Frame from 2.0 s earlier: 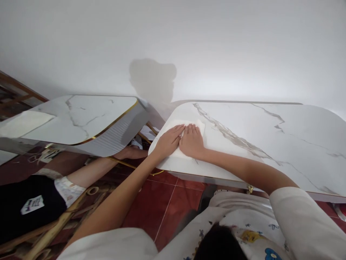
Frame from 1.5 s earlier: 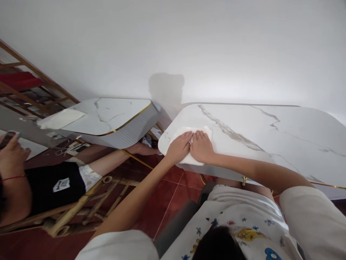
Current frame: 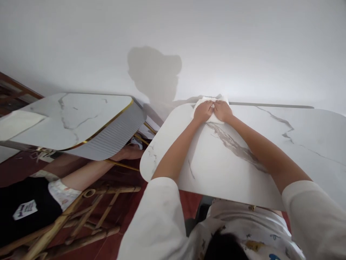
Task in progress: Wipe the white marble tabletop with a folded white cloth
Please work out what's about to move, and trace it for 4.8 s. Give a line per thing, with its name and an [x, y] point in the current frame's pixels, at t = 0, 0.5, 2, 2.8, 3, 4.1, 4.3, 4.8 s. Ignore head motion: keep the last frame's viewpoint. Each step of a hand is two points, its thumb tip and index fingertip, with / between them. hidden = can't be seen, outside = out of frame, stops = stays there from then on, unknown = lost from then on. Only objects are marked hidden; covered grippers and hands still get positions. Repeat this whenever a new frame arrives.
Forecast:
folded white cloth: [211, 110] [205, 141] [231, 122] [229, 109] [230, 114] [240, 167] [257, 170] [252, 133]
left hand: [211, 107]/[215, 104] [203, 137]/[207, 129] [229, 119]/[233, 114] [229, 105]/[233, 103] [229, 110]/[233, 106] [240, 167]/[241, 152] [257, 170]/[256, 154] [252, 130]/[253, 125]
right hand: [215, 107]/[214, 105] [209, 138]/[208, 129] [233, 119]/[231, 116] [232, 105]/[231, 105] [231, 111]/[231, 107] [245, 167]/[239, 152] [261, 169]/[254, 153] [256, 130]/[249, 124]

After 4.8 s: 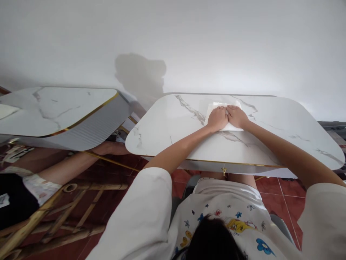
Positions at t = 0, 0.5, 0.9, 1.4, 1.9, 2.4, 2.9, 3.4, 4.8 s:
folded white cloth: [226, 116] [223, 99] [223, 99] [224, 106] [220, 136] [239, 144] [237, 113] [233, 100] [233, 135]
left hand: [224, 113]/[227, 110] [222, 95]/[225, 97] [222, 94]/[224, 97] [222, 105]/[224, 102] [219, 133]/[220, 124] [239, 142]/[237, 130] [236, 112]/[238, 110] [233, 95]/[235, 98] [234, 133]/[234, 123]
right hand: [228, 113]/[224, 110] [226, 96]/[224, 98] [225, 94]/[224, 97] [225, 105]/[223, 102] [222, 132]/[220, 123] [242, 141]/[237, 131] [239, 112]/[235, 110] [235, 95]/[233, 98] [237, 132]/[232, 124]

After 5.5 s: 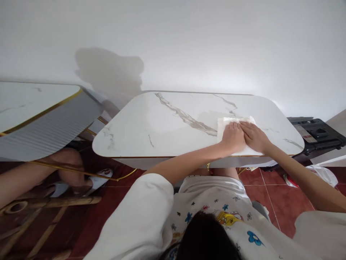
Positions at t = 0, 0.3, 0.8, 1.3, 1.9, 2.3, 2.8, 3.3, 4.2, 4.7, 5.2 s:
folded white cloth: [240, 136] [235, 119] [226, 100] [226, 100] [227, 128] [232, 139] [250, 128] [238, 105] [238, 106] [245, 124] [262, 141]
left hand: [241, 133]/[239, 124] [235, 117]/[234, 112] [228, 97]/[227, 97] [227, 98]/[227, 96] [228, 126]/[227, 117] [235, 138]/[232, 126] [253, 128]/[248, 118] [241, 103]/[239, 99] [242, 105]/[239, 99] [249, 124]/[246, 117] [267, 140]/[260, 128]
right hand: [241, 131]/[235, 123] [236, 116]/[229, 111] [229, 97]/[225, 98] unknown

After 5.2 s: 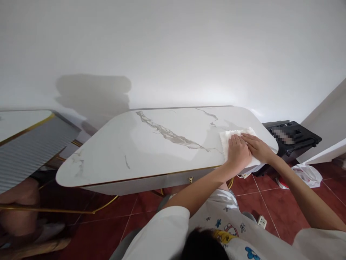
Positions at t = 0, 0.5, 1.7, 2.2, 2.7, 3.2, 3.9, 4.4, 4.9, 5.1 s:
folded white cloth: [242, 148] [238, 130] [225, 111] [232, 129] [241, 148] [253, 140] [232, 114] [230, 111] [235, 127] [239, 135]
left hand: [246, 147]/[239, 137] [242, 130]/[236, 122] [228, 110]/[226, 107] [237, 127]/[232, 120] [247, 146]/[240, 135] [259, 140]/[251, 129] [236, 113]/[233, 108] [233, 110]/[231, 106] [239, 126]/[234, 118] [243, 136]/[238, 126]
right hand: [245, 144]/[237, 137] [241, 127]/[235, 123] [229, 109]/[225, 107] [236, 125]/[230, 120] [245, 142]/[238, 135] [256, 135]/[249, 130] [235, 111]/[232, 109] [234, 109]/[230, 106] [239, 124]/[233, 119] [242, 132]/[235, 126]

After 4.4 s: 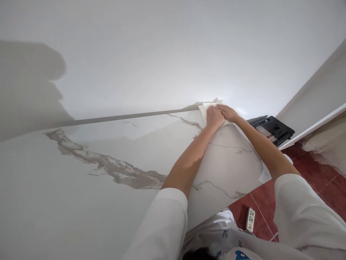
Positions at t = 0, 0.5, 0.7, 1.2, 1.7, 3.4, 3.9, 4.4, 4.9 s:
folded white cloth: [216, 114] [226, 136] [233, 148] [252, 156] [241, 127] [118, 129] [22, 146] outside outside
left hand: [220, 114]/[216, 107] [232, 137]/[224, 126] [239, 151]/[231, 137] [260, 158]/[249, 142] [248, 127]/[241, 119] [111, 119]/[121, 125] [11, 140]/[40, 134] outside outside
right hand: [220, 111]/[214, 107] [230, 132]/[222, 126] [237, 145]/[227, 137] [255, 150]/[245, 143] [245, 123]/[238, 119] [119, 124]/[123, 124] [24, 140]/[37, 132] outside outside

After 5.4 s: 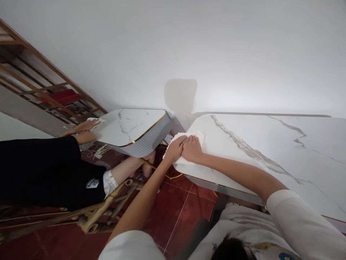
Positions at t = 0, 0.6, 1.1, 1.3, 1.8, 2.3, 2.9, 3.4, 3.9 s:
folded white cloth: [183, 147] [200, 123] [208, 117] [206, 121] [194, 140] [192, 155] [213, 143] [220, 122] [221, 116]
left hand: [183, 143]/[189, 138] [199, 120]/[203, 117] [206, 114]/[211, 112] [205, 118]/[209, 114] [192, 137]/[197, 132] [189, 152]/[195, 144] [212, 141]/[215, 135] [218, 119]/[223, 117] [219, 113]/[223, 113]
right hand: [184, 146]/[187, 137] [201, 121]/[203, 117] [208, 115]/[210, 112] [207, 119]/[209, 114] [194, 139]/[197, 131] [190, 155]/[195, 144] [214, 144]/[215, 135] [220, 121]/[221, 116] [221, 114]/[222, 112]

